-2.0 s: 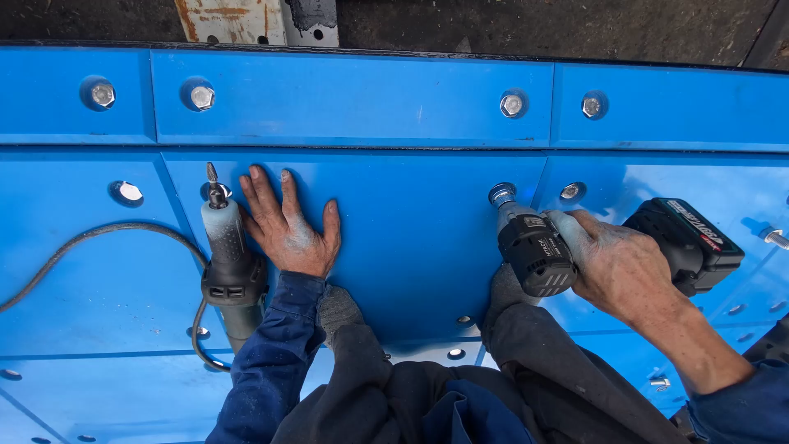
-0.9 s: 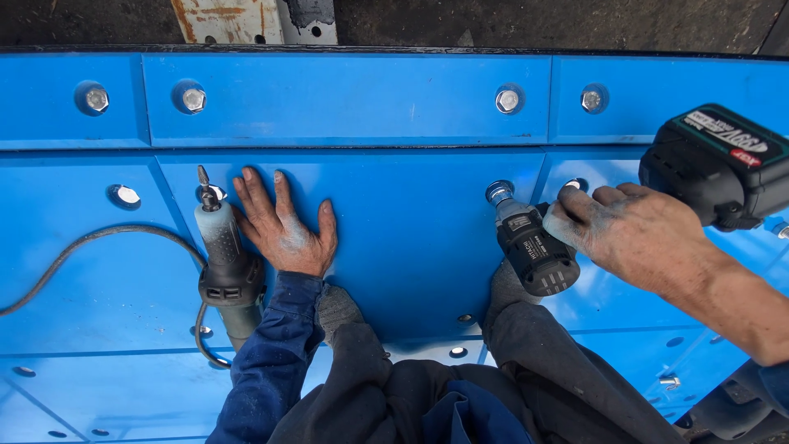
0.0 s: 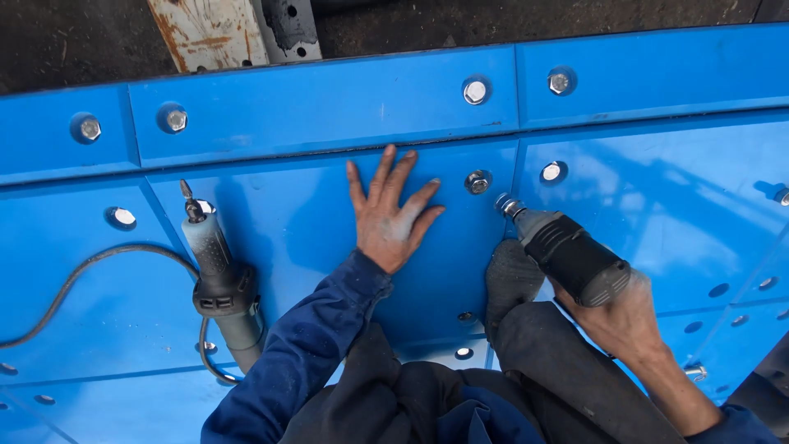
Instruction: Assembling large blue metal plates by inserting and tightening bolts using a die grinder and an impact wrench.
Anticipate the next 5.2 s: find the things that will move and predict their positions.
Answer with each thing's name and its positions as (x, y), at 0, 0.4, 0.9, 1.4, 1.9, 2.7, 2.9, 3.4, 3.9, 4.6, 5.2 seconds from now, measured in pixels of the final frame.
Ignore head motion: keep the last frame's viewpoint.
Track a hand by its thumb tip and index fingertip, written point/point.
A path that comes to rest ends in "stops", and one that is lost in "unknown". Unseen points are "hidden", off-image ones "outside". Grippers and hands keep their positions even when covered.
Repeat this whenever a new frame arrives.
cordless impact wrench: (582, 269) (592, 244) (570, 246) (590, 247) (580, 227) (560, 217) (551, 215) (540, 229) (598, 259) (596, 274) (576, 236)
silver hex bolt: (477, 183) (477, 183) (477, 183) (477, 183) (477, 183) hidden hidden hidden hidden (477, 190) (435, 250)
left hand: (441, 207)/(437, 185) (521, 288)/(510, 253) (539, 333)/(540, 280) (543, 337)/(538, 278) (503, 300)/(491, 262) (486, 283)/(478, 254) (485, 283)/(475, 254) (468, 271)/(459, 245) (475, 193)/(472, 174) (470, 197)/(458, 185) (397, 274)/(400, 252)
right hand: (552, 283)/(566, 275) (560, 256)/(557, 239) (540, 263)/(542, 246) (561, 248)/(557, 234) (545, 246)/(558, 234) (535, 240)/(551, 234) (539, 232)/(548, 207) (531, 248)/(537, 196) (568, 273)/(586, 258) (586, 302)/(623, 264) (449, 202)/(456, 181)

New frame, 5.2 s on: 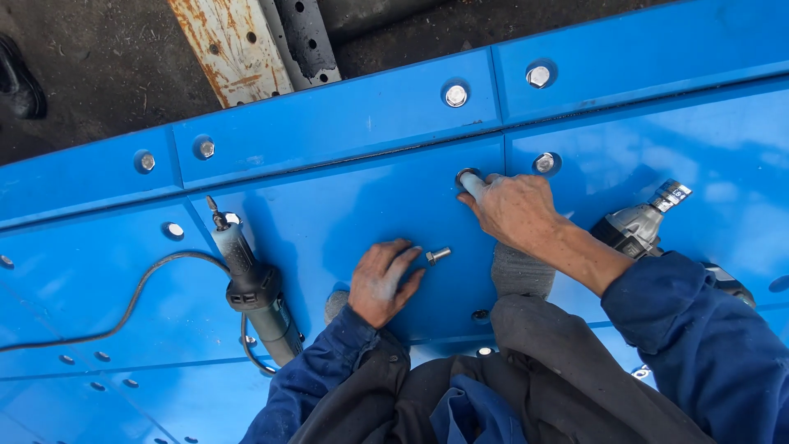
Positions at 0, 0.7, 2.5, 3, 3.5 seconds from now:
corded die grinder: (254, 289) (256, 271) (423, 229) (429, 215) (443, 196)
left hand: (418, 271)/(416, 251) (284, 316)/(257, 311) unknown
right hand: (466, 200)/(472, 179) (441, 265)/(441, 227) (421, 170)/(398, 178) (430, 162)/(405, 173) (436, 156)/(413, 176)

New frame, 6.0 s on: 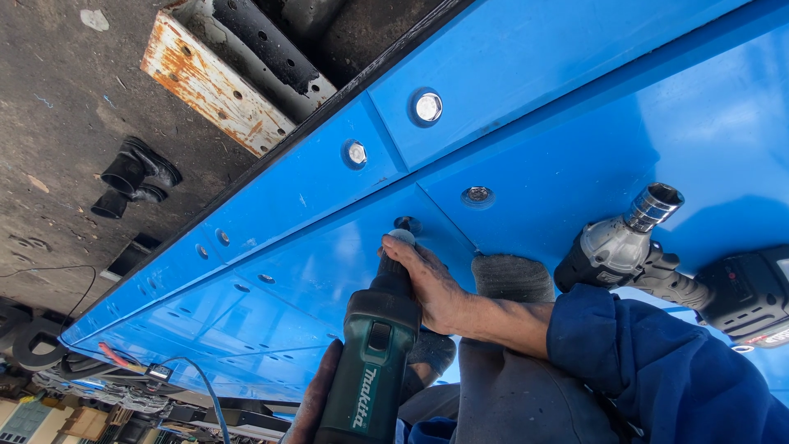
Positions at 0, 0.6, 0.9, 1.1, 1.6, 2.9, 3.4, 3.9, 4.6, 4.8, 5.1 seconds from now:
corded die grinder: (383, 312) (378, 311) (387, 315) (391, 315) (391, 319) outside (268, 419) (276, 385) (293, 384) outside outside
right hand: (396, 246)/(383, 255) (398, 247)/(382, 251) (396, 248)/(385, 256) (397, 248)/(388, 257) (400, 250)/(390, 257) (362, 337)/(370, 285) (402, 262)/(415, 241) (416, 254)/(432, 245) (443, 287)/(429, 276) (451, 283)/(440, 273) (418, 282)/(410, 241)

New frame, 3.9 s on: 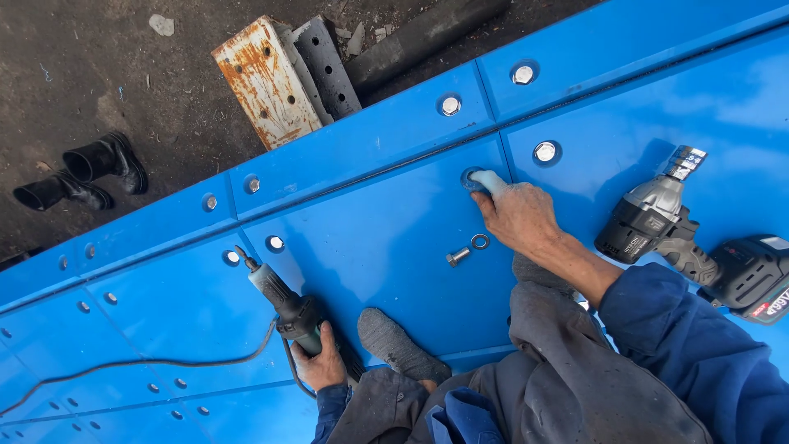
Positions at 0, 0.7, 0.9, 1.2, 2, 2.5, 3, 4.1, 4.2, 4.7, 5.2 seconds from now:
corded die grinder: (300, 318) (328, 309) (352, 297) (352, 297) (324, 313) (325, 302) (346, 288) (501, 237) (500, 241) (505, 197) (500, 192)
left hand: (326, 324)/(309, 327) (330, 332)/(303, 344) (326, 310)/(311, 295) (414, 264)/(409, 240) (343, 332)/(318, 352) (346, 313)/(327, 310) (346, 336)/(325, 310) (478, 301)/(448, 291) (477, 301)/(448, 295) (484, 248)/(496, 273) (484, 232)/(494, 268)
right hand: (477, 200)/(488, 201) (493, 240)/(481, 228) (497, 242)/(488, 232) (481, 219)/(482, 178) (512, 227)/(504, 191) (488, 216)/(487, 169) (460, 302)/(450, 225) (495, 224)/(470, 213) (487, 211)/(466, 208) (468, 177)/(453, 193) (467, 171)/(445, 194)

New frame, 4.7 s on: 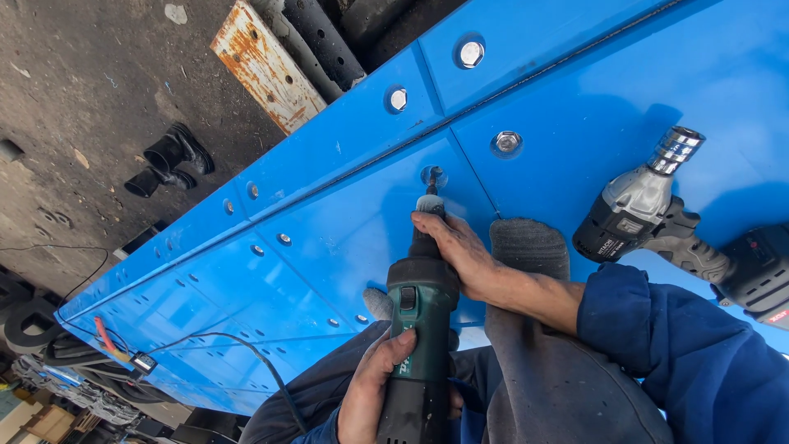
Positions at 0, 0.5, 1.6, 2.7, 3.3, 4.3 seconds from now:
corded die grinder: (423, 281) (428, 264) (429, 246) (426, 247) (421, 240) (370, 302)
left hand: (406, 331)/(437, 337) (409, 311)/(437, 329) (412, 290)/(436, 312) (410, 296)/(420, 299) (405, 286)/(411, 292) (361, 372)/(352, 332)
right hand: (422, 218)/(416, 227) (424, 208)/(417, 218) (430, 200)/(414, 215) (429, 201)/(412, 213) (429, 200)/(420, 214) (407, 246)/(397, 242)

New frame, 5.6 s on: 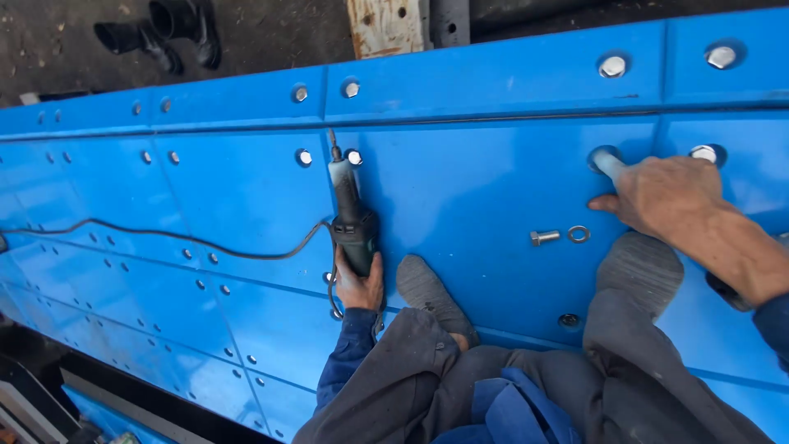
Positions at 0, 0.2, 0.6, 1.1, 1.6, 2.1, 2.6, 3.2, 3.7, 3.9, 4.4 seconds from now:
silver hex bolt: (545, 237) (545, 237) (592, 232) (665, 224) (631, 239) (610, 201) (593, 162) (590, 154) (590, 150) stops
metal washer: (578, 233) (578, 233) (578, 233) (578, 233) (562, 245) (579, 156) (586, 149) hidden hidden hidden hidden
left hand: (376, 257)/(335, 245) (379, 255)/(339, 245) (390, 245)/(347, 234) (466, 268)/(467, 241) (547, 245)/(555, 230) (569, 169)/(562, 170) (556, 150)/(538, 150) (556, 146)/(540, 145) (563, 149)/(549, 145) (570, 157)/(561, 146) (592, 163)/(578, 151)
right hand: (597, 215)/(622, 180) (598, 214)/(611, 178) (550, 251)/(537, 236) (671, 232)/(675, 211) (634, 256)/(644, 241) (607, 221)/(627, 201) (587, 178)/(595, 157) (596, 173)/(595, 152) (594, 163)/(603, 149) (589, 160)/(611, 147) (704, 233)/(774, 200)

